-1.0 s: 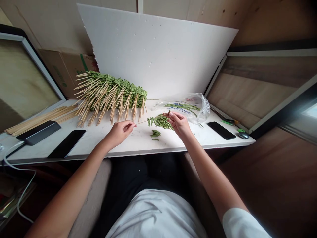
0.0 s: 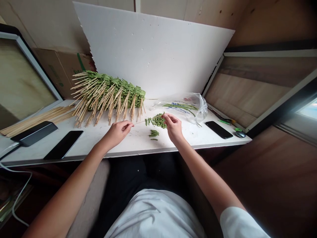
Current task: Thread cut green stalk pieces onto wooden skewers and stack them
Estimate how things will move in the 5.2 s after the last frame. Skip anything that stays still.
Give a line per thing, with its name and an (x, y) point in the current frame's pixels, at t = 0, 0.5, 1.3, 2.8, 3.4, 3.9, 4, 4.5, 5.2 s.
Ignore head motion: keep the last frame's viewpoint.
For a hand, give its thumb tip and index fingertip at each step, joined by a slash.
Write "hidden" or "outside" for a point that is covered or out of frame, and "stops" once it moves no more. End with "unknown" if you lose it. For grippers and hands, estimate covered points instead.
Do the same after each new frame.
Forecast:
cut green stalk piece: (163, 115) (163, 114) (172, 110) (167, 111) (156, 121) (150, 117) (149, 117) (148, 119) hidden
cut green stalk piece: hidden hidden hidden hidden hidden hidden hidden (155, 132) (165, 114)
right hand: (164, 114)/(163, 115) (164, 114)/(163, 114) (172, 111)/(174, 110) (167, 112)/(167, 111) (158, 118)/(158, 120) (156, 122)/(155, 123) (154, 127)/(153, 127) (154, 131)/(154, 132) (167, 114)/(165, 115)

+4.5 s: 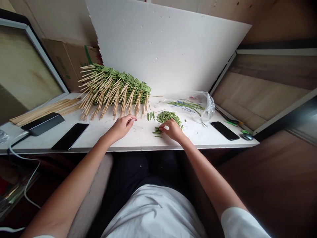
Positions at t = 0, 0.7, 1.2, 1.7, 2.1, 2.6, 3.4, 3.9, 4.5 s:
cut green stalk piece: (159, 130) (172, 111) (172, 112) (173, 112) (172, 112) (171, 111) (181, 106) (178, 106) (176, 107)
right hand: (159, 129)/(159, 129) (174, 111)/(171, 112) (173, 111)/(170, 112) (173, 111)/(170, 112) (173, 111)/(172, 112) (172, 111)/(171, 113) (182, 106)/(181, 105) (179, 108)/(178, 104) (176, 109)/(176, 106)

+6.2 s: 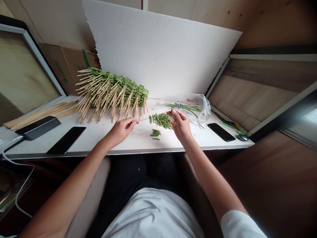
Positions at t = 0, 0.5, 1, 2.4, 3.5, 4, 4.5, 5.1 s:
cut green stalk piece: (172, 111) (170, 114) (160, 119) hidden hidden hidden hidden hidden
cut green stalk piece: hidden hidden hidden (171, 112) (171, 112) (170, 113) (163, 119) (154, 113)
right hand: (173, 111)/(172, 111) (170, 112)/(169, 115) (160, 119)/(160, 120) (173, 112)/(171, 113) (173, 111)/(170, 111) (171, 111)/(170, 113) (162, 117)/(162, 118) (152, 139)/(154, 139)

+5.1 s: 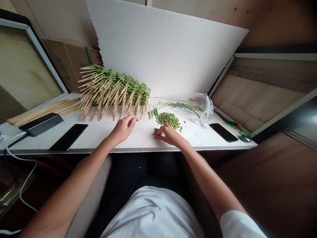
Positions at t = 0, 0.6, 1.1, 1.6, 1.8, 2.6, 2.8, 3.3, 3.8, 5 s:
wooden skewer with green stalk pieces: (149, 114) (152, 117) stops
cut green stalk piece: (157, 138) (174, 110) (174, 111) (174, 111) (173, 111) (173, 110) (173, 110) (172, 111) (169, 112) (164, 116)
left hand: (136, 119)/(138, 121) (139, 122)/(141, 123) (140, 122)/(141, 124) (140, 123)/(142, 124) (139, 123)/(142, 124) (139, 121)/(139, 123) (136, 122)/(139, 124) (134, 126)/(138, 127) (136, 123)/(139, 125) (139, 123)/(139, 125)
right hand: (154, 138)/(156, 138) (176, 111)/(173, 111) (175, 110)/(173, 112) (174, 111)/(173, 112) (173, 112)/(172, 113) (175, 110)/(173, 111) (174, 111)/(173, 112) (172, 113)/(171, 113) (171, 113)/(168, 113) (164, 116)/(163, 116)

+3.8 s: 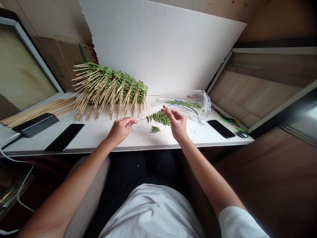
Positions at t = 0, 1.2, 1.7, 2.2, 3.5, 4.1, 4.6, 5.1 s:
right hand: (167, 110)/(165, 110) (161, 114)/(160, 114) (172, 108)/(169, 109) (171, 109)/(168, 109) (168, 109)/(166, 111) stops

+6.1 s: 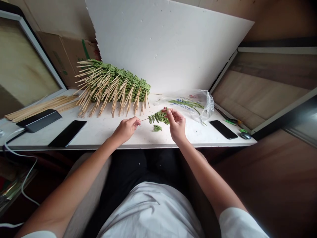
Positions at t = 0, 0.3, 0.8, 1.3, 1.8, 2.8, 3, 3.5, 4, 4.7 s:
wooden skewer with green stalk pieces: (151, 118) (152, 118) (146, 111) (146, 114) (147, 116) (145, 115) (146, 114) (150, 116) stops
cut green stalk piece: (166, 110) (167, 111) (153, 107) (153, 112) (153, 114) (152, 114) (153, 112) hidden hidden hidden
cut green stalk piece: hidden hidden hidden hidden (156, 126) (160, 122) (164, 116) (172, 109) stops
left hand: (135, 125)/(139, 126) (138, 123)/(140, 125) (134, 116)/(135, 120) (133, 118)/(135, 121) (134, 119)/(136, 122) (132, 119)/(134, 121) (133, 117)/(134, 120) (138, 119)/(138, 122) stops
right hand: (167, 110)/(164, 111) (167, 111)/(164, 113) (160, 116)/(157, 116) (157, 130)/(156, 130) (157, 129)/(155, 127) (159, 123)/(159, 122) (164, 116)/(163, 114) (174, 108)/(171, 108) stops

